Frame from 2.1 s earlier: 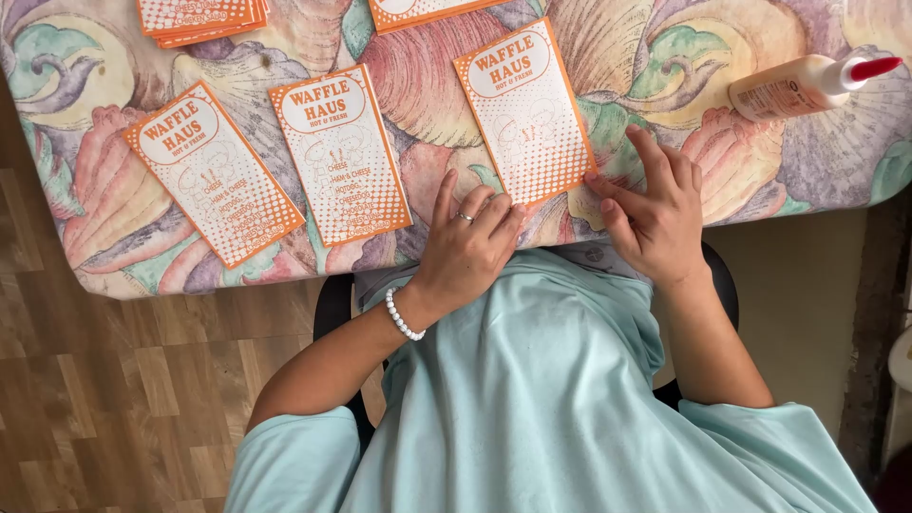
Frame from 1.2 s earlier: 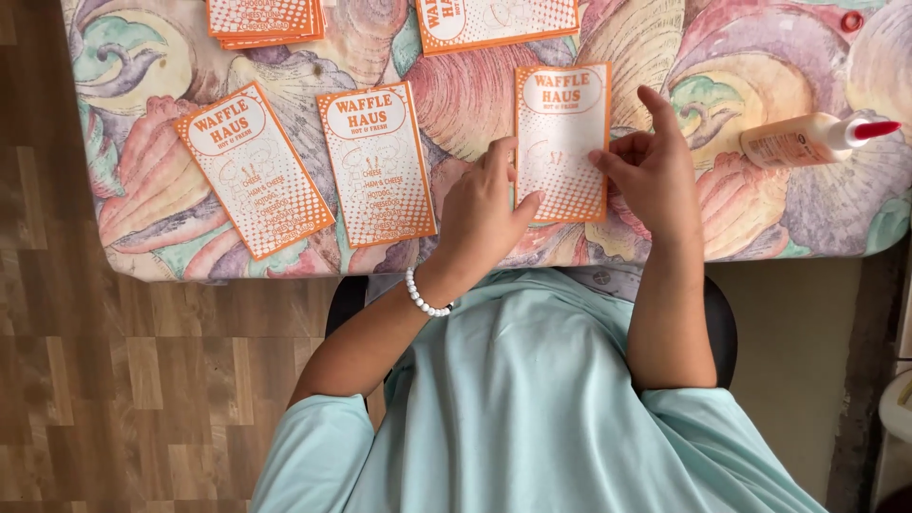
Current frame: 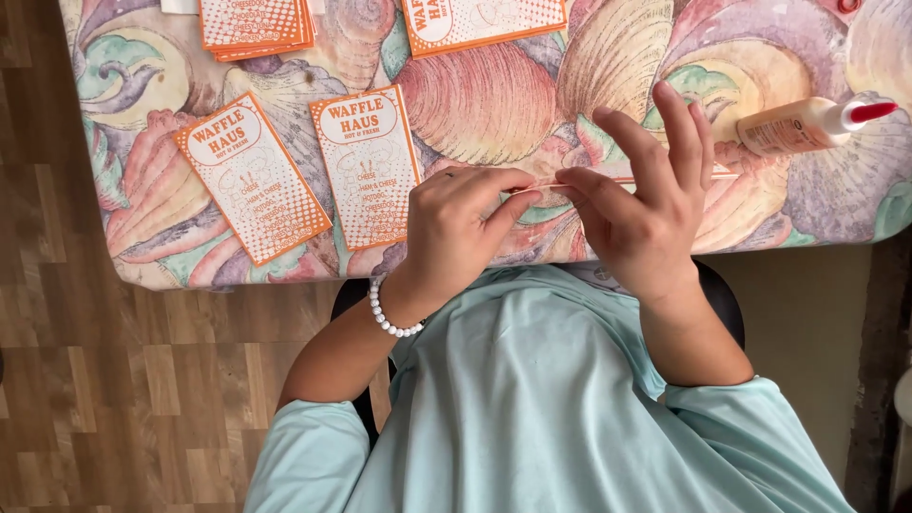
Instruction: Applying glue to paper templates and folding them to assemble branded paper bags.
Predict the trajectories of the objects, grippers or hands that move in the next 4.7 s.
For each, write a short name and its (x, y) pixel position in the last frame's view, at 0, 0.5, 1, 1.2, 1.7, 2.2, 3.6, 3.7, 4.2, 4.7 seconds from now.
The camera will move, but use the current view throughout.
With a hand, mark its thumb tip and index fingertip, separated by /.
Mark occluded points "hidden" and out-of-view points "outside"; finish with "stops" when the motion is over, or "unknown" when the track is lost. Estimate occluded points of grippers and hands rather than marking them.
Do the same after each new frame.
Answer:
orange and white Waffle Haus paper bag: (620, 181) (592, 192) (572, 200) (575, 192) (576, 191) (577, 193) (579, 190) (580, 190) (583, 211) (590, 244)
left hand: (540, 193)/(528, 183) (528, 198)/(525, 197) (519, 165)/(514, 167) (510, 154)/(499, 145) (509, 179)/(522, 156) (507, 178)/(521, 157) (506, 178)/(519, 160) (507, 175)/(520, 161) (516, 177)/(515, 176) (556, 257)/(555, 192)
right hand: (560, 183)/(574, 178) (540, 195)/(550, 194) (565, 160)/(567, 161) (560, 151)/(561, 145) (536, 195)/(531, 152) (582, 184)/(572, 149) (662, 181)/(648, 146) (661, 182)/(651, 146) (684, 179)/(695, 137) (650, 207)/(685, 169)

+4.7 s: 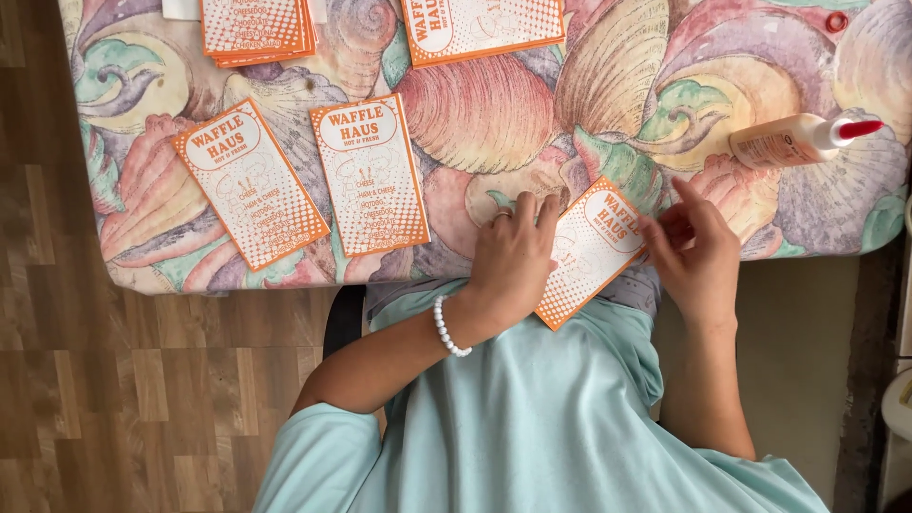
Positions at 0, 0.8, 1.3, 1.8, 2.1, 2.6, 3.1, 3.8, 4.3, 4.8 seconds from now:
orange and white Waffle Haus paper bag: (581, 254) (564, 263) (570, 260) (572, 263) (571, 268) (597, 254) (571, 222) (567, 218) stops
white glue bottle with red tip: (791, 141) (791, 141) (791, 141) (791, 141) (791, 141) (791, 141) (791, 141) (791, 141) (791, 136) (628, 166)
left hand: (548, 266)/(547, 202) (544, 260)/(555, 227) (550, 255)/(572, 201) (548, 263)/(559, 213) (545, 257)/(556, 232) (565, 244)/(583, 186) (547, 183)/(566, 167) (529, 199)/(557, 181) (529, 207)/(552, 181) (533, 208)/(551, 184)
right hand: (641, 218)/(675, 181) (620, 248)/(636, 240) (626, 244)/(638, 223) (625, 249)/(637, 244) (628, 255)/(641, 252) (599, 252)/(669, 156) (585, 179)/(576, 177) (592, 184)/(582, 183) (743, 129)/(799, 121) (623, 186)/(645, 149)

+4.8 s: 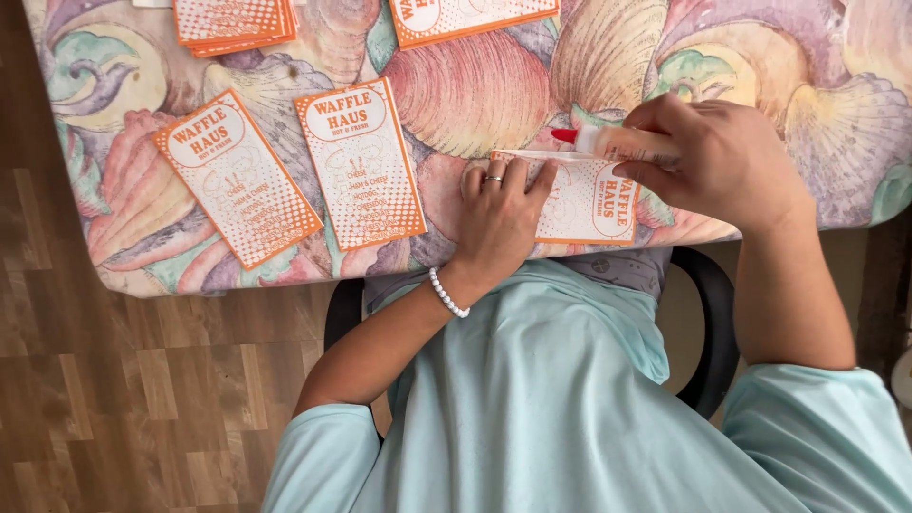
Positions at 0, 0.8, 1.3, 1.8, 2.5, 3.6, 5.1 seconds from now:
white glue bottle with red tip: (630, 144) (616, 148) (630, 147) (618, 147) (567, 148) (602, 148) (650, 150)
right hand: (625, 166)/(646, 125) (616, 156)/(613, 139) (632, 150)/(636, 139) (616, 143)/(617, 142) (562, 150)/(594, 135) (611, 144)/(610, 128) (664, 143)/(672, 133)

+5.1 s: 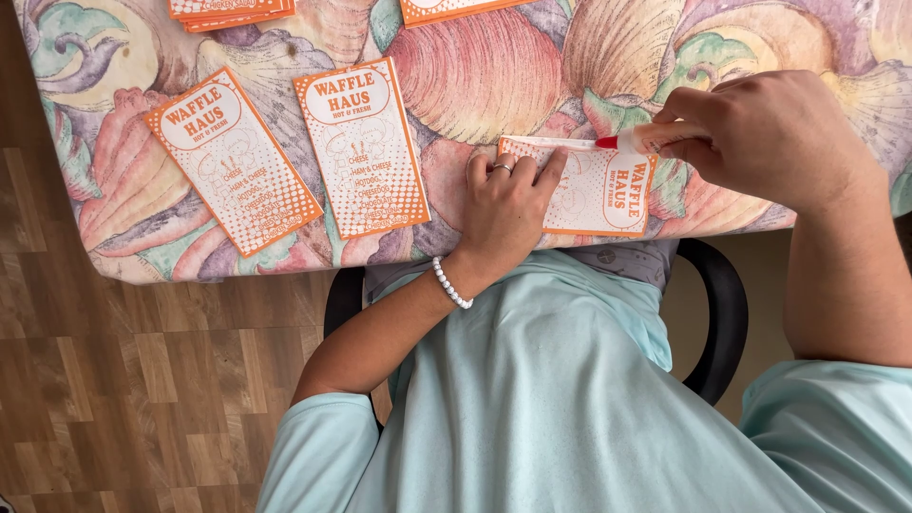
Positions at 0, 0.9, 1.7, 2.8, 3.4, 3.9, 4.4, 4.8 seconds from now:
white glue bottle with red tip: (664, 137) (811, 68) (770, 73) stops
left hand: (540, 182)/(562, 152) (543, 179)/(563, 151) (540, 171)/(562, 139) (519, 174)/(521, 142) (519, 174)/(510, 140) stops
right hand: (678, 129)/(687, 119) (780, 100)/(830, 45) (717, 90)/(796, 38) (570, 183)/(562, 148) (583, 174)/(564, 137) (620, 170)/(600, 134) (653, 170)/(640, 137) (612, 174)/(600, 140)

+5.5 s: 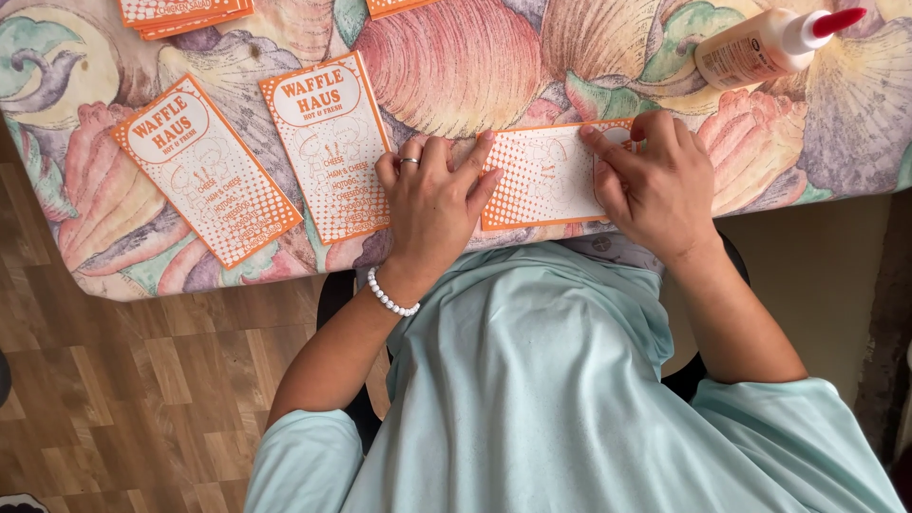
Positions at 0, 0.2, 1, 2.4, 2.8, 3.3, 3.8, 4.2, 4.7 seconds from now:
orange and white Waffle Haus paper bag: (560, 174) (561, 173) (555, 170) (556, 224) (554, 229) (512, 116) (524, 113) (598, 191) (455, 116)
left hand: (499, 169)/(492, 136) (499, 169)/(492, 135) (496, 158)/(464, 73) (514, 200)/(498, 85) (518, 208)/(499, 93) (451, 127)/(405, 44) (521, 121)/(442, 4) (504, 147)/outside (331, 133)/outside
right hand: (604, 161)/(590, 134) (619, 157)/(605, 133) (621, 150)/(648, 95) (579, 122)/(565, 119) (532, 168)/(532, 160) (591, 92)/(615, 11) (580, 116)/(617, 28) (867, 75)/(667, 25) (517, 134)/(512, 85)

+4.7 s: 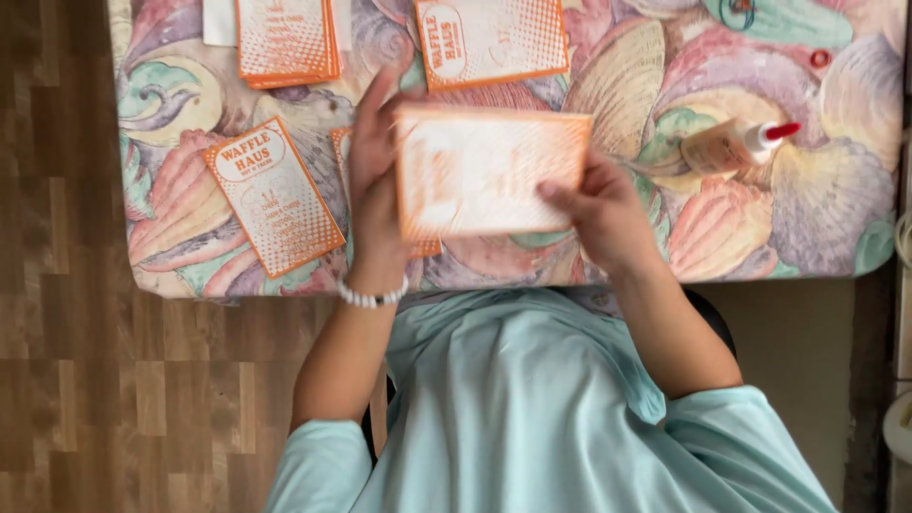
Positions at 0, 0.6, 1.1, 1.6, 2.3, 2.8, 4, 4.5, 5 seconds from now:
orange and white Waffle Haus paper bag: (492, 172) (491, 29) (510, 26) (510, 26) (510, 26) (510, 26) (499, 24) stops
orange and white Waffle Haus paper bag: (388, 192) (388, 192) (388, 192) (391, 192) (398, 199) (514, 166) (505, 173) stops
left hand: (410, 165)/(388, 70) (501, 413)/(534, 433) (502, 394)/(522, 406) (492, 410)/(500, 417) (401, 156)/(398, 140) (491, 148)/(473, 108) (467, 89)/(461, 84) (464, 88)/(460, 81) (472, 82)/(460, 74)
right hand: (542, 190)/(541, 153) (529, 17)/outside (534, 20)/outside (383, 130)/(381, 125) (538, 206)/(539, 190) (571, 157)/(570, 148) (515, 77)/(502, 70) (499, 81)/(495, 74) (500, 65)/(505, 66)

